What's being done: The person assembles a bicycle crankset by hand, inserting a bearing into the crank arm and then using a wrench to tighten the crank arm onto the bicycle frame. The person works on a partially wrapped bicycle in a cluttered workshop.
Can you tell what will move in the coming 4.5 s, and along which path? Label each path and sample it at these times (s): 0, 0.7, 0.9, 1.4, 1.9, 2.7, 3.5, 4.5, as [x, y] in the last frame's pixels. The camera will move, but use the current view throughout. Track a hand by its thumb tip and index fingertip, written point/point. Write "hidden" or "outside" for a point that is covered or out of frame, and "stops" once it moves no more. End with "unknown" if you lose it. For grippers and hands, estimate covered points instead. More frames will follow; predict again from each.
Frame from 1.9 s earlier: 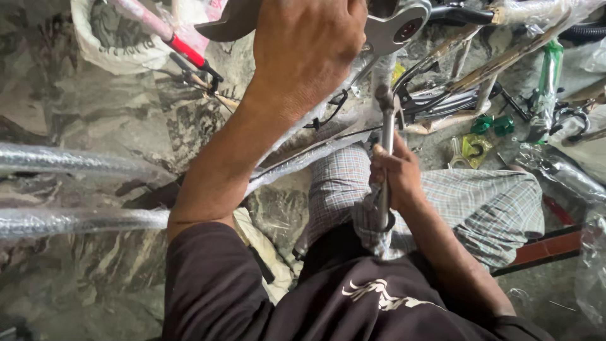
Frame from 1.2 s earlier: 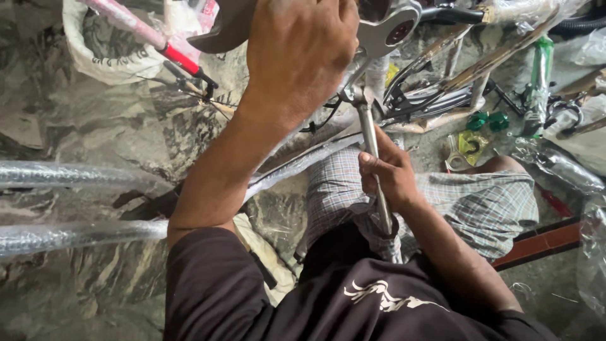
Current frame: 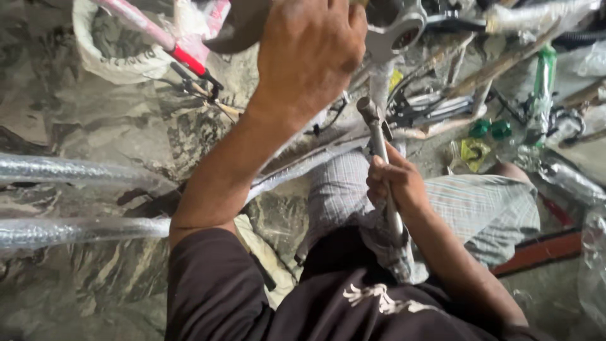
large flat double open-ended wrench: [308, 36] [301, 34] [301, 31] [299, 24] [301, 27] [305, 48] [303, 28] [300, 41]
silver socket wrench and spanner bunch: [383, 166] [395, 161] [394, 167] [386, 166] hidden hidden hidden hidden
left hand: [336, 26]/[340, 17] [348, 28]/[337, 12] [352, 35]/[333, 19] [358, 36]/[337, 10] [362, 41]/[338, 18] [337, 39]/[315, 48] [335, 25]/[317, 24] [363, 34]/[329, 18]
right hand: [371, 158]/[369, 135] [388, 164]/[386, 140] [386, 170]/[385, 176] [371, 179]/[377, 183] [404, 68]/[398, 50] [401, 47]/[384, 51] [397, 60]/[378, 50] [398, 62]/[383, 66]

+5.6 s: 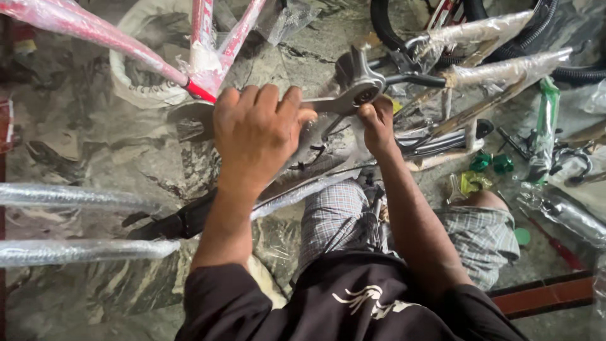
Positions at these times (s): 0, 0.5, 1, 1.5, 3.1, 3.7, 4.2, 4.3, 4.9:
large flat double open-ended wrench: [273, 112] [318, 163] [462, 220] [452, 210] [490, 179] [494, 181] [494, 181] [494, 181] hidden
black metal spindle rod: hidden hidden hidden hidden hidden [433, 206] [462, 212] [462, 211] [425, 209]
small black bearing ring: hidden hidden hidden hidden hidden [511, 244] [516, 241] [521, 240] [466, 188]
left hand: [318, 110]/[296, 91] [338, 142]/[315, 146] [435, 218]/[427, 210] [427, 218]/[418, 210] [432, 220]/[431, 210] [447, 207]/[446, 206] [460, 205]/[471, 203] [459, 207]/[470, 203] [425, 213]/[435, 186]
right hand: [365, 111]/[353, 105] [386, 173]/[386, 163] [449, 183]/[439, 178] [504, 259]/[508, 257] [507, 173]/[512, 159] [482, 242]/[488, 243] [514, 243]/[526, 242] [513, 238]/[523, 240] [485, 192]/[478, 183]

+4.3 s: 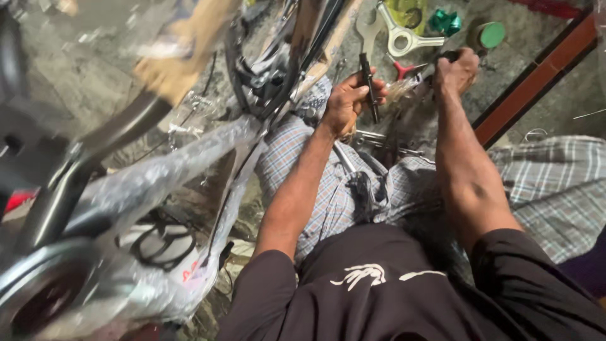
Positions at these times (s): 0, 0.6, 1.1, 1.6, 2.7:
black metal spindle rod: [369, 87] [308, 163] [276, 184] [254, 180] outside
small black bearing ring: [449, 57] [331, 112] [268, 157] [248, 170] hidden
left hand: [363, 86]/[374, 70] [310, 171]/[300, 129] [283, 198]/[246, 157] [274, 188]/[224, 153] outside
right hand: [441, 59]/[452, 53] [354, 104]/[341, 92] [290, 151]/[264, 137] [271, 184]/[249, 147] outside

